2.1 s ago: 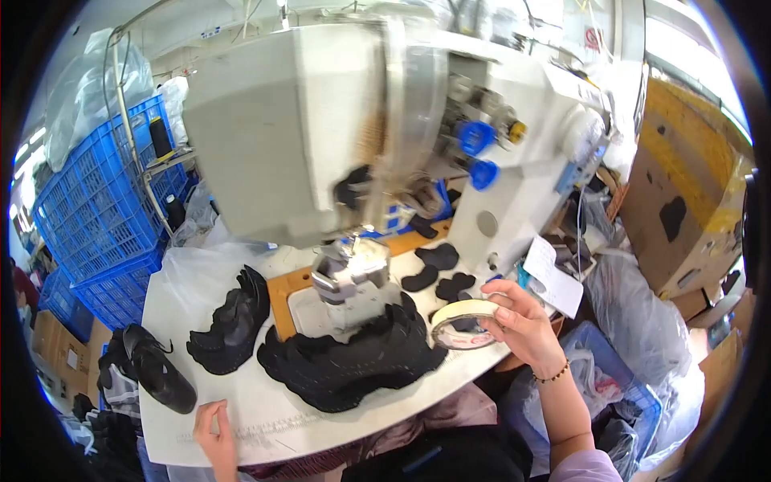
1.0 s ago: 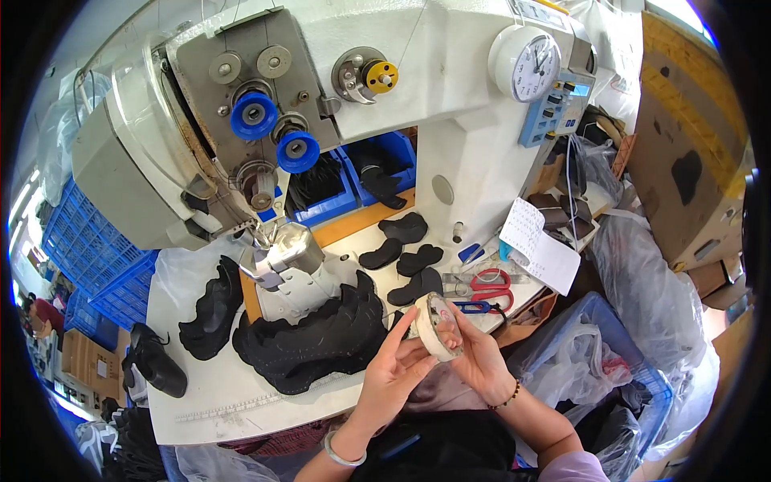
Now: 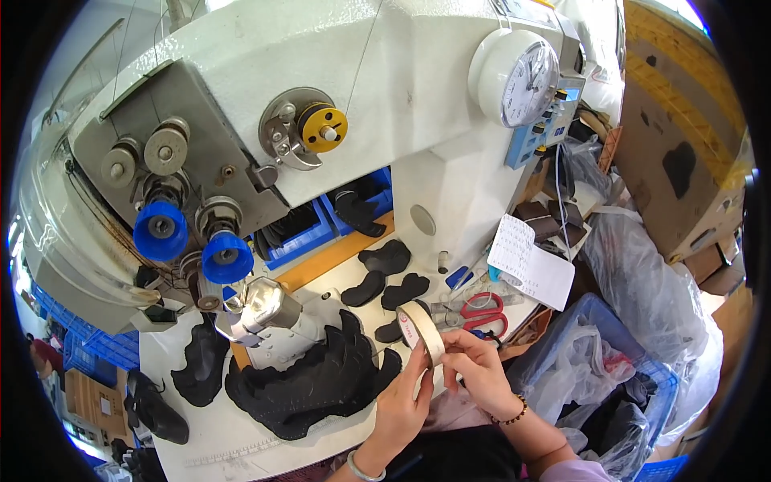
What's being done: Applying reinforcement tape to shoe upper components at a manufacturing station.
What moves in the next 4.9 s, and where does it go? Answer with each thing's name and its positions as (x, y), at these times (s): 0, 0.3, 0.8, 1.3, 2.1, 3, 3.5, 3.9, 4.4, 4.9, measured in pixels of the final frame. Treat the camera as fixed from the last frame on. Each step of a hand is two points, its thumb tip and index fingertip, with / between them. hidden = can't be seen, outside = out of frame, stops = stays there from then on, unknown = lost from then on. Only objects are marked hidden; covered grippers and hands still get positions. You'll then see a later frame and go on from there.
roll of cream tape: (420, 334) (420, 330) (421, 330) (422, 338) (431, 337) (446, 333) (448, 333) (478, 336) (477, 357) (490, 359)
left hand: (430, 374)/(418, 343) (430, 371)/(418, 340) (430, 368)/(416, 334) (417, 360)/(399, 331) (407, 359)/(398, 353) (421, 359)/(425, 359) (422, 367)/(416, 361) (425, 370)/(418, 363) (451, 383)/(447, 381) (423, 365)/(433, 362)
right hand: (441, 356)/(432, 343) (442, 351)/(431, 340) (442, 351)/(429, 328) (442, 376)/(439, 358) (448, 375)/(446, 360) (457, 374)/(448, 360) (457, 373)/(453, 360) (495, 366)/(493, 351) (488, 382)/(490, 364) (519, 356)/(515, 355)

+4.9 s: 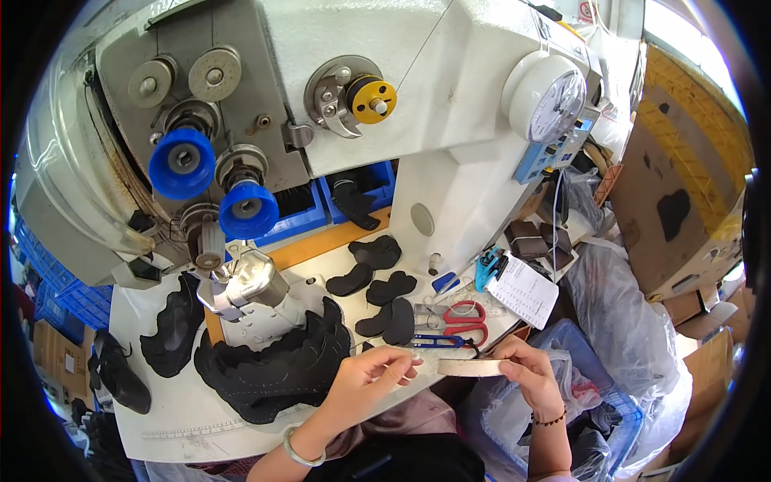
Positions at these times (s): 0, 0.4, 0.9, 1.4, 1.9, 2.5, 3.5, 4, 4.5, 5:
roll of cream tape: (471, 365) (473, 348) (481, 343) (468, 336) (455, 346) (447, 345) (446, 359) (439, 365) (446, 363) (422, 364)
left hand: (405, 363)/(414, 362) (391, 397)/(400, 383) (387, 417)/(390, 402) (378, 427)/(386, 406) (408, 405)/(413, 381) (432, 366)/(442, 345) (428, 384)/(444, 356) (425, 379)/(437, 366) (426, 381)/(443, 374) (387, 365)/(392, 377)
right hand: (500, 366)/(496, 364) (517, 340)/(505, 352) (520, 340)/(509, 349) (508, 331)/(490, 333) (469, 363)/(457, 350) (432, 388)/(436, 377) (465, 345)/(462, 323) (456, 353)/(449, 332) (454, 360)/(458, 337) (441, 367)/(447, 334)

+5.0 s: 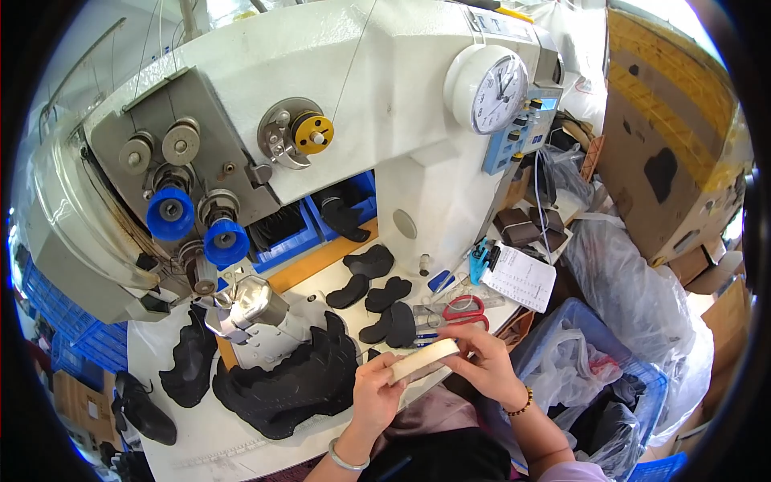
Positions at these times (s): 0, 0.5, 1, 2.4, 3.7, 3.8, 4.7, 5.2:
roll of cream tape: (423, 361) (397, 362) (431, 335) (434, 337) (431, 336) (431, 336) (440, 332) (452, 324)
left hand: (389, 367)/(396, 378) (354, 357)/(363, 378) (399, 370)/(399, 340) (413, 364)/(417, 353) (410, 364)/(420, 356) (410, 364)/(421, 356) (411, 365)/(409, 358) (416, 367)/(415, 360)
right hand: (443, 363)/(442, 330) (438, 381)/(426, 352) (455, 331)/(451, 335) (435, 357)/(438, 354) (426, 367)/(431, 360) (426, 367)/(431, 360) (426, 360)/(435, 353) (436, 355)/(447, 347)

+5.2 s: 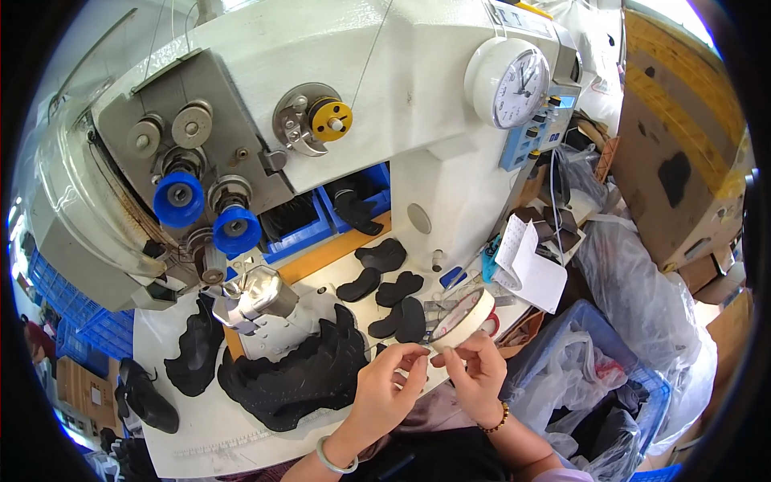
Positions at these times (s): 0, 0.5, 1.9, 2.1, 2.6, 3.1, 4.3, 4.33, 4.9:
roll of cream tape: (463, 322) (461, 326) (458, 335) (451, 340) (472, 322) (468, 341) (443, 375) (440, 374) (420, 357)
left hand: (424, 363)/(423, 356) (419, 356)/(424, 352) (409, 388)/(403, 394) (405, 389)/(396, 397) (354, 358)/(353, 374) (424, 368)/(421, 359) (419, 372)/(427, 381) (417, 370)/(425, 379) (382, 353)/(393, 365)
right hand: (445, 352)/(457, 345) (434, 360)/(439, 351) (495, 304)/(485, 317) (487, 305)/(478, 317) (503, 293)/(498, 307) (493, 301)/(498, 324) (476, 336)/(470, 334) (479, 341)/(476, 336) (438, 377)/(431, 368)

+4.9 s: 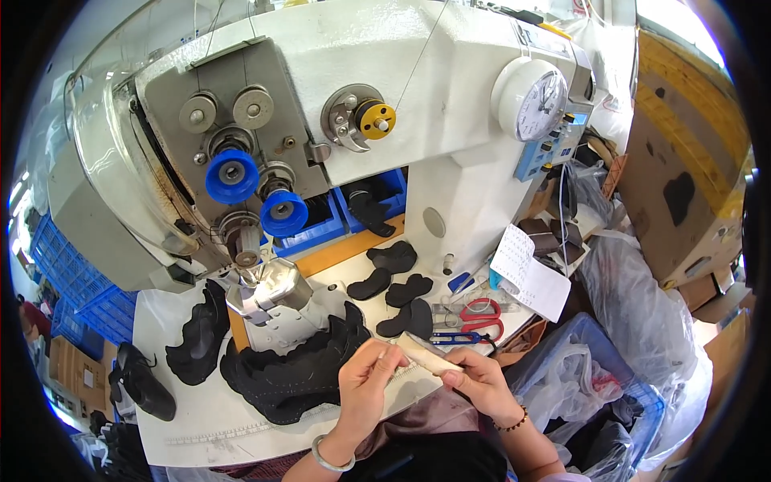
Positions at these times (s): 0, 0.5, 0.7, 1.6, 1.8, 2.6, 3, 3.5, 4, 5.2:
roll of cream tape: (429, 355) (434, 356) (493, 325) (453, 345) (441, 350) (411, 338) (414, 333) (409, 326) (404, 326) (389, 323)
left hand: (394, 350)/(403, 362) (359, 334)/(373, 344) (300, 319)/(319, 319) (371, 363)/(380, 389) (356, 377)/(358, 406) (411, 373)/(410, 366) (409, 368)/(410, 353) (414, 355)/(415, 345) (408, 359)/(407, 350) (404, 346)/(414, 339)
right hand: (445, 376)/(439, 368) (457, 374)/(451, 365) (512, 354)/(504, 345) (480, 368)/(468, 360) (466, 368)/(454, 345) (448, 355)/(454, 331) (423, 368)/(425, 355) (435, 355)/(435, 334) (421, 355)/(423, 343) (421, 350)/(422, 342)

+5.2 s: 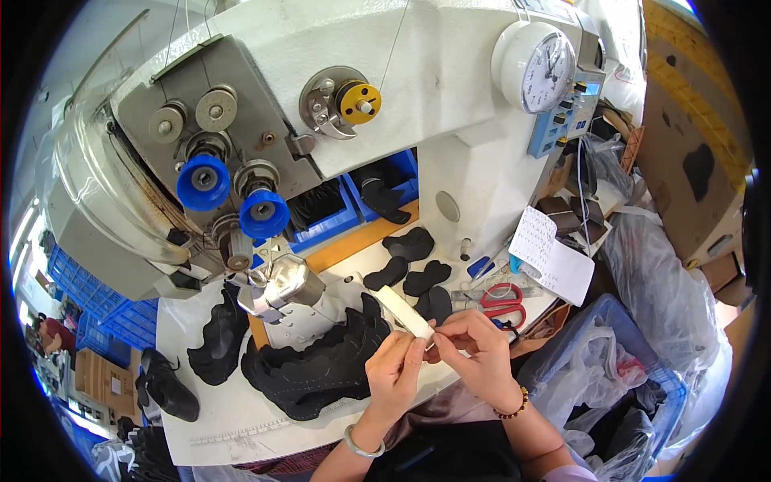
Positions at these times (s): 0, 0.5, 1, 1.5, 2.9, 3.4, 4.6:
left hand: (420, 338)/(430, 330) (416, 340)/(426, 328) (415, 342)/(422, 329) (417, 343)/(423, 327) (410, 332)/(427, 346) (418, 332)/(429, 345) (413, 330)/(423, 348)
right hand: (439, 341)/(440, 334) (435, 339)/(437, 331) (433, 339)/(435, 331) (435, 334)/(435, 330) (436, 333)/(444, 324) (445, 334)/(451, 312) (437, 332)/(434, 323)

